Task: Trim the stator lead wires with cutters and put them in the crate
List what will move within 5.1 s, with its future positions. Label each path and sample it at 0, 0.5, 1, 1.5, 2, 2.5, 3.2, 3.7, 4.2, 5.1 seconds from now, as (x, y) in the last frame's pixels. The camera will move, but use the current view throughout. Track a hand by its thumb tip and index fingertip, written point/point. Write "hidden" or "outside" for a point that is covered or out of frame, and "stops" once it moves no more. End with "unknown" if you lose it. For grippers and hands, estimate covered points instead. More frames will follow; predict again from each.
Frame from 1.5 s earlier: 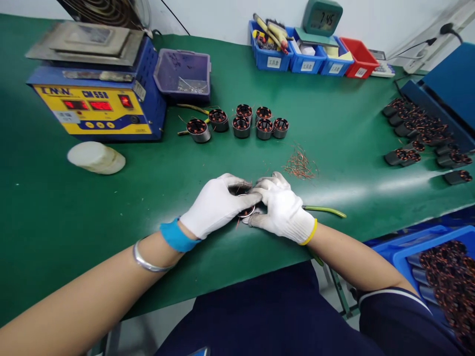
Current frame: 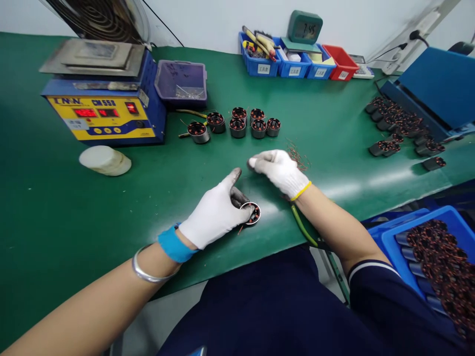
copper-wound metal stator: (250, 214) (252, 213) (251, 214) (251, 214) (251, 215) (252, 214) (251, 215) (300, 193) (376, 164) (374, 162)
copper-wound metal stator: (273, 127) (273, 127) (273, 127) (273, 127) (273, 127) (273, 127) (273, 127) (273, 127) (273, 127) (270, 174)
green-handled wire cutters: (297, 212) (300, 206) (298, 192) (274, 189) (272, 189) (266, 187) (315, 190) (321, 193) stops
left hand: (255, 207)/(237, 169) (257, 197)/(247, 175) (255, 198)/(248, 178) (254, 198)/(249, 177) (254, 198)/(249, 177) (253, 199)/(250, 176) (229, 177)/(222, 156) (268, 192)/(249, 156) (312, 166)/(295, 139) (276, 180)/(272, 174)
right hand: (251, 165)/(250, 170) (309, 233)/(314, 195) (308, 203)/(303, 184) (293, 193)/(277, 172) (285, 192)/(279, 182) (278, 186)/(269, 173) (307, 204)/(311, 180) (297, 201)/(300, 192) (371, 163)/(379, 158) (286, 238)/(288, 215)

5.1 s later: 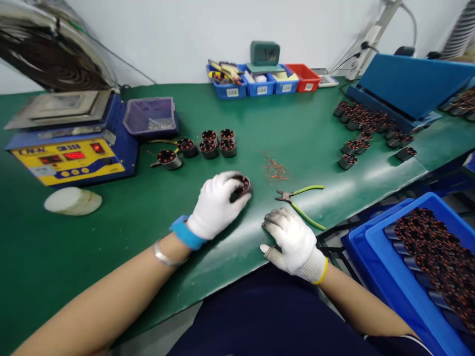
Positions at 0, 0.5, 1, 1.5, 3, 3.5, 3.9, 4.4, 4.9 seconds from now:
copper-wound metal stator: (240, 188) (226, 232) (224, 232) (222, 240) (218, 234) (219, 233) (221, 234) stops
left hand: (247, 194)/(244, 188) (234, 255)/(204, 194) (216, 223)/(213, 196) (220, 241)/(185, 188) (225, 241)/(210, 194) (224, 244)/(217, 196) (226, 243)/(223, 205) (227, 236)/(233, 229) (226, 237)/(230, 231)
right hand: (263, 251)/(262, 227) (233, 234)/(232, 213) (232, 242)/(229, 221) (229, 229)/(227, 229) (222, 219)/(227, 219) (234, 239)/(234, 212) (237, 237)/(236, 228) (241, 238)/(243, 235) (236, 237)/(238, 234)

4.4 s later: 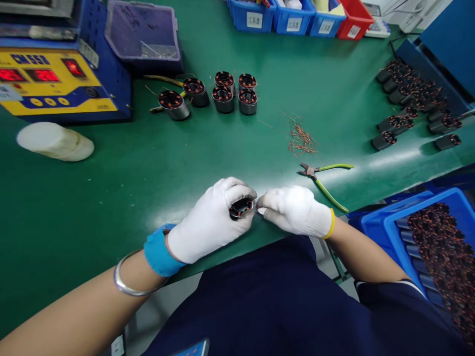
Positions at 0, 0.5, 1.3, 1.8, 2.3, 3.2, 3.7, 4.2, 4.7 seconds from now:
copper-wound metal stator: (241, 208) (242, 207) (246, 211) (245, 208) (252, 222) (241, 217) (248, 211) (248, 212) (227, 222)
left hand: (248, 208)/(254, 201) (246, 208)/(251, 203) (249, 208)/(254, 206) (241, 198)/(247, 190) (238, 231)/(229, 224) (231, 214)/(229, 212) (253, 224)/(255, 199) (259, 224)/(251, 209) (226, 191)/(243, 224)
right hand: (261, 211)/(261, 207) (258, 209)/(257, 206) (252, 214)/(262, 215) (260, 212)/(261, 217) (271, 222)/(270, 227) (261, 220)/(263, 226) (261, 213)/(267, 219) (265, 214)/(257, 185) (262, 212)/(245, 217)

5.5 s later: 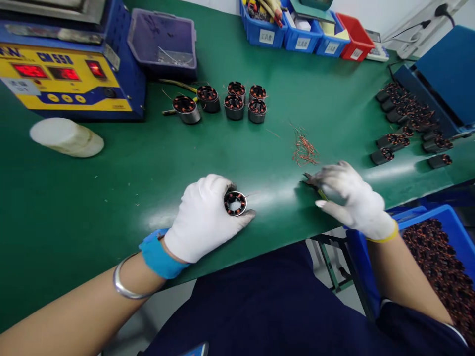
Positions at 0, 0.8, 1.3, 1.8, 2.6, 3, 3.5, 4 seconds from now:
copper-wound metal stator: (235, 204) (238, 194) (238, 193) (239, 193) (236, 196) (242, 193) (249, 205) (252, 186)
green-handled wire cutters: (320, 187) (327, 187) (282, 214) (277, 212) (282, 211) (292, 201) (322, 188) (322, 188)
left hand: (250, 210)/(236, 191) (248, 191)/(246, 195) (247, 190)/(250, 192) (247, 190)/(249, 194) (252, 204)/(236, 182) (255, 202)/(242, 187) (259, 212)/(258, 186) (216, 171)/(217, 174)
right hand: (316, 206)/(313, 182) (335, 195)/(335, 183) (281, 242)/(267, 220) (274, 234)/(265, 216) (281, 229)/(275, 224) (290, 217)/(287, 199) (262, 206)/(260, 172) (255, 189)/(247, 166)

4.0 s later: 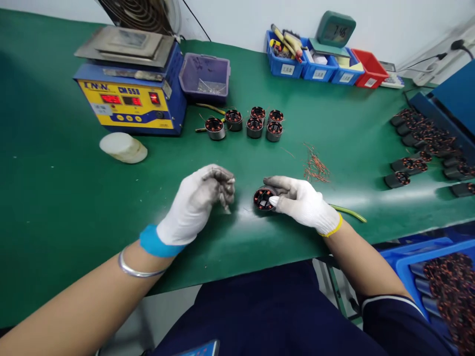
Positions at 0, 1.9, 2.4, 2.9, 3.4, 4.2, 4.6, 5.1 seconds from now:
copper-wound metal stator: (264, 200) (262, 207) (266, 200) (255, 210) stops
green-handled wire cutters: (339, 211) (339, 211) (339, 211) (339, 211) (339, 211) (323, 212) (332, 213) (301, 193)
left hand: (237, 185)/(236, 186) (261, 195)/(247, 200) (245, 183)/(239, 182) (260, 205)/(257, 201) (232, 164)/(232, 168) (253, 198)/(236, 170) (259, 195)/(249, 172) (260, 196)/(250, 171)
right hand: (268, 203)/(262, 181) (263, 220)/(254, 194) (265, 207)/(263, 183) (257, 224)/(255, 196) (252, 226)/(252, 198) (313, 243)/(327, 187) (343, 232)/(341, 209) (313, 202)/(301, 184)

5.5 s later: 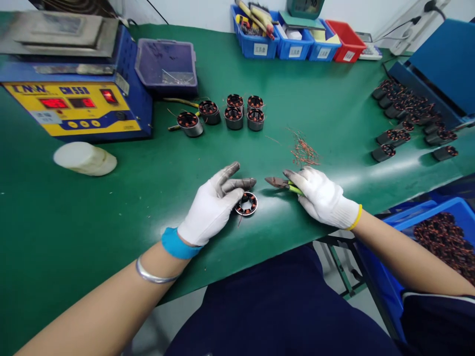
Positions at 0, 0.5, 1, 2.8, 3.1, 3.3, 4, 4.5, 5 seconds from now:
copper-wound metal stator: (246, 204) (246, 204) (246, 204) (245, 204) (247, 207) (339, 167) (385, 157) stops
green-handled wire cutters: (291, 187) (276, 180) (270, 178) (309, 190) (319, 196) stops
left hand: (248, 188)/(237, 165) (247, 189)/(238, 164) (248, 189)/(239, 164) (211, 169)/(198, 152) (212, 175)/(199, 146) (253, 196)/(230, 165) (307, 160)/(295, 135) (267, 118)/(258, 107) (260, 113)/(255, 108)
right hand: (301, 196)/(286, 172) (295, 187)/(275, 164) (290, 184)/(270, 164) (295, 211)/(297, 178) (251, 216)/(248, 207) (335, 173)/(336, 166) (313, 164)/(321, 141) (297, 106)/(305, 93) (270, 132)/(266, 112)

